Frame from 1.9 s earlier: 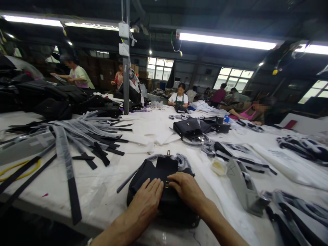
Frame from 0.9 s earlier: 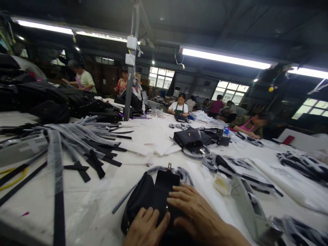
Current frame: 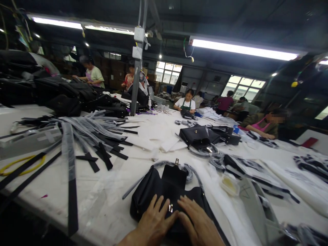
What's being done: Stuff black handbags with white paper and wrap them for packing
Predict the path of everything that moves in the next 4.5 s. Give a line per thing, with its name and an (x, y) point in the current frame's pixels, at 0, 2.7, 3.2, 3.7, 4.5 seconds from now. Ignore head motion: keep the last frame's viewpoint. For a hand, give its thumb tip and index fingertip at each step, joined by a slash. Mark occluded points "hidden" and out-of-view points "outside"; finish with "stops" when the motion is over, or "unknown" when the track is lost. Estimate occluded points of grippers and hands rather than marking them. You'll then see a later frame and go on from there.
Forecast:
black handbag with gold clasp: (169, 202) hidden (168, 201) (169, 209) (169, 223)
thin white paper sheet: hidden hidden (168, 124) (166, 187) (173, 202)

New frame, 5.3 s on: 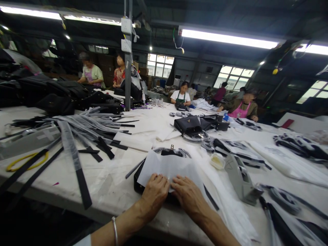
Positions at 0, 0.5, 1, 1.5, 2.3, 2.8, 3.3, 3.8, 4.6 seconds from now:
left hand: (167, 185)/(168, 184) (165, 185)/(169, 179) (164, 187)/(167, 178) (167, 196)/(167, 185) (162, 185)/(165, 185) (163, 186)/(166, 188) (161, 185)/(167, 186) (162, 186)/(168, 174) (167, 178)/(170, 177)
right hand: (177, 191)/(169, 185) (175, 192)/(167, 181) (169, 186)/(166, 176) (167, 190)/(167, 177) (167, 192)/(166, 178) (170, 184)/(167, 184) (169, 184)/(166, 185) (169, 183)/(166, 180) (175, 177)/(169, 177)

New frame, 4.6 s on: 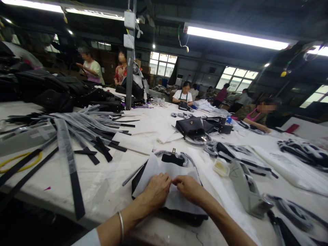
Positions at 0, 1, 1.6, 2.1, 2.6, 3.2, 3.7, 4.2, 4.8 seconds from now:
black handbag with gold clasp: (168, 197) (168, 191) (169, 190) (170, 189) (169, 192) (166, 194) (167, 195) (167, 194) (167, 190)
thin white paper sheet: (170, 179) (170, 187) stops
left hand: (168, 185)/(171, 184) (168, 173)/(163, 170) (164, 167)/(163, 155) (161, 169)/(166, 165) (160, 175)/(166, 176) (169, 209)/(175, 196) (170, 216)/(174, 199) (166, 211)/(173, 200) (165, 212)/(170, 196)
right hand: (177, 185)/(170, 185) (172, 173)/(175, 177) (177, 168)/(181, 170) (180, 169)/(181, 162) (172, 177)/(176, 182) (172, 178)/(176, 182) (170, 189)/(167, 190) (171, 191)/(167, 193) (172, 190)/(171, 187)

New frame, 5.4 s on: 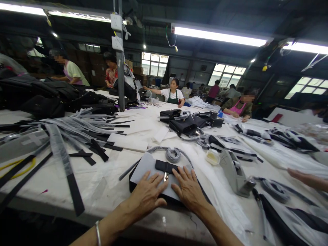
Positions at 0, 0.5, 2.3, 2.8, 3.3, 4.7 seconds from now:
white foam roll: hidden hidden hidden hidden (185, 214) (141, 185)
left hand: (164, 202)/(168, 182) (153, 185)/(168, 179) (158, 185)/(168, 179) (156, 185)/(169, 179) (162, 179)/(170, 180) (135, 146)/(139, 142)
right hand: (173, 186)/(173, 171) (174, 175)/(176, 162) unknown

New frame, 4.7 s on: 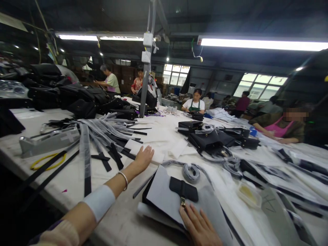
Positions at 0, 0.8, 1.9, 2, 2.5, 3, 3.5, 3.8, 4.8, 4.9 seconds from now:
black handbag with gold clasp: (179, 205) (185, 201) (184, 204) (184, 203) (184, 202) (183, 202) (182, 204) (182, 205) (183, 207) (183, 208)
thin white paper sheet: (177, 202) (177, 202) (177, 202) (177, 202) (177, 202) (177, 202) (177, 202) (182, 197) stops
white foam roll: (156, 216) (156, 216) (156, 216) (156, 216) (156, 216) (156, 216) (176, 235) (178, 238) (153, 217) (153, 217)
white rectangular foam pad: (143, 152) (187, 204) (177, 208) (177, 207) (179, 206) (180, 208) (180, 209) (180, 207) (176, 205) (175, 205)
left hand: (151, 157)/(156, 153) (190, 202)/(193, 196) (185, 231)/(191, 219) (185, 235)/(191, 221) (187, 237)/(192, 219) (187, 237)/(201, 226) (189, 241)/(198, 231) (186, 234)/(196, 223) (183, 229)/(194, 222) (183, 229)/(195, 221)
right hand: (196, 225)/(180, 210) (195, 228)/(181, 212) (205, 236)/(195, 223) (206, 238)/(195, 224) (205, 241)/(195, 220) (221, 226)/(220, 229) (210, 223)/(213, 220) (212, 221)/(216, 221) (209, 238)/(199, 228) (203, 240)/(200, 228)

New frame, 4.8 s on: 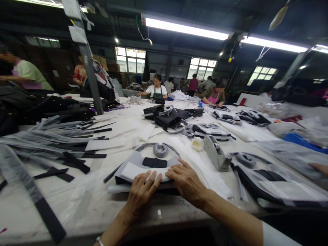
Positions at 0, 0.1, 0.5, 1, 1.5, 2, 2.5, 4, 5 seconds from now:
black handbag with gold clasp: (152, 172) (152, 173) (151, 170) (148, 166) (146, 163) (145, 159) (140, 158) (152, 169) (153, 168)
thin white paper sheet: (152, 166) (152, 167) (150, 164) (146, 160) (142, 157) (140, 153) (136, 152) (153, 165) (154, 164)
white foam roll: (123, 189) (124, 189) (124, 187) (142, 176) (150, 169) (145, 163) (140, 161) (127, 185) (122, 178)
white rectangular foam pad: (149, 175) (148, 175) (144, 172) (142, 166) (136, 163) (133, 160) (126, 160) (153, 172) (154, 173)
left hand: (154, 186)/(161, 177) (154, 185)/(161, 176) (152, 182)/(159, 174) (145, 177)/(154, 168) (139, 174)/(147, 163) (140, 166)/(142, 157) (137, 163)/(139, 154) (159, 182)/(164, 175) (161, 182)/(164, 174)
right hand: (172, 181)/(165, 178) (168, 184)/(165, 178) (158, 178)/(159, 178) (175, 165)/(171, 163) (196, 149)/(194, 145) (197, 162)/(196, 162) (190, 162)/(189, 164) (184, 215)/(186, 220) (171, 155)/(171, 152)

